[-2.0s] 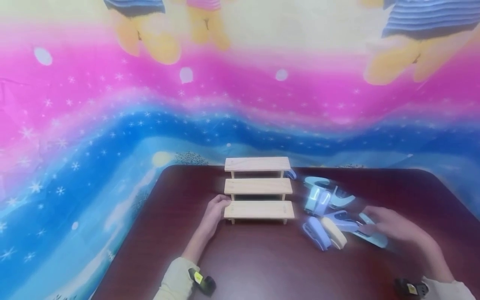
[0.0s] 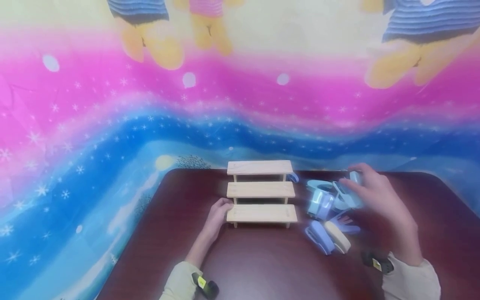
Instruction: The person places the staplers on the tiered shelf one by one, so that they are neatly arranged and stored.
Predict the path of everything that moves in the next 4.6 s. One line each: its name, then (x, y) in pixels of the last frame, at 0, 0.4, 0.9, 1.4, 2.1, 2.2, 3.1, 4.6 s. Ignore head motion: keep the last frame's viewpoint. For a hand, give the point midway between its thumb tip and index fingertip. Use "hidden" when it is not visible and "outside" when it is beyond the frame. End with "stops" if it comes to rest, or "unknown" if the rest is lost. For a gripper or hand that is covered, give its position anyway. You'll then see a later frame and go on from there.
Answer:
light blue stapler: (350, 190) (341, 185) (327, 176) (313, 168) (292, 168) stops
right hand: (348, 174) (342, 171) (333, 162) (319, 153) (298, 154) (296, 154) (297, 153) (293, 149)

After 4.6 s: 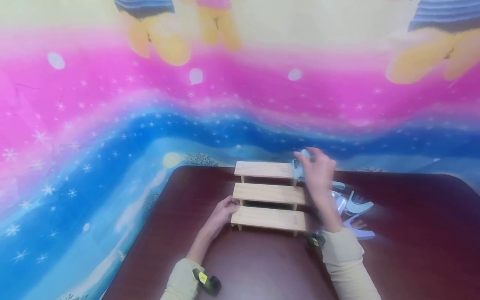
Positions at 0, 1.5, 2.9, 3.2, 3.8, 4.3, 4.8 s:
right hand: (303, 149) (329, 153) (362, 208) (361, 208) (358, 213) (353, 215) (353, 212)

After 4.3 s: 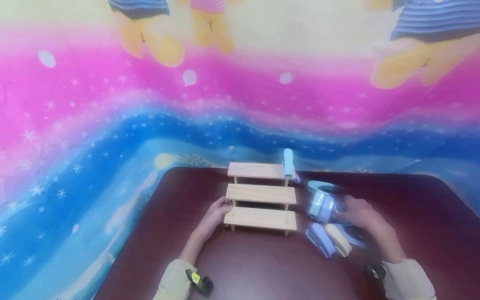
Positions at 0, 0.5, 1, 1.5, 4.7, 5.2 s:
light blue stapler: (340, 208) (339, 208) (346, 211) hidden hidden (369, 217)
right hand: (341, 213) (342, 211) (345, 204) unknown

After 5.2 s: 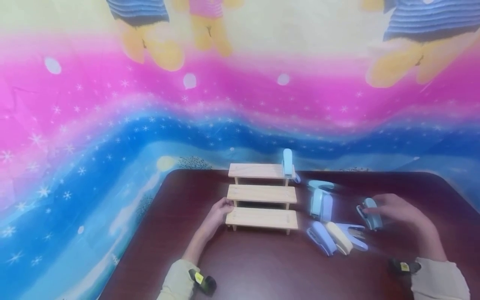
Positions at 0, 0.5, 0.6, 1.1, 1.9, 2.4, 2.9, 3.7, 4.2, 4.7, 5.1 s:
light blue stapler: (370, 214) (371, 203) (371, 201) (366, 179) (334, 163) (310, 157) (293, 160) (285, 160) (283, 162) stops

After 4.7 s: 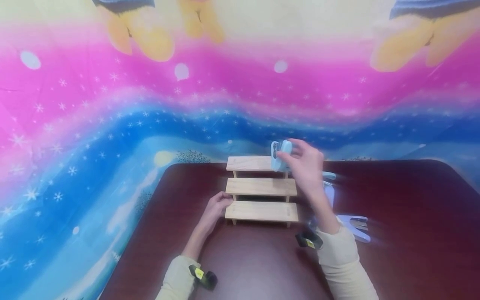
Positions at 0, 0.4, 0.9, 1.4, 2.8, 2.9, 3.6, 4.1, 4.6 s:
light blue stapler: (281, 156) (280, 158) (273, 156) (270, 157) (264, 154) stops
right hand: (284, 147) (282, 147) (276, 146) (272, 148) (315, 152) (324, 156) (341, 170) (328, 183) (326, 189)

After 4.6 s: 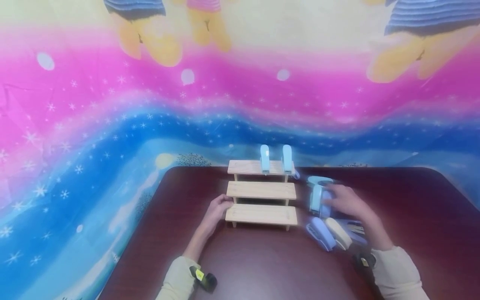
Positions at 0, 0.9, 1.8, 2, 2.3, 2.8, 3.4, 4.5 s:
light blue stapler: (316, 198) (316, 199) (306, 197) (304, 199) (306, 189) (311, 179) (312, 170) (284, 154)
right hand: (324, 194) (325, 195) (308, 198) (309, 199) (311, 193) (322, 180) (320, 165) (291, 151)

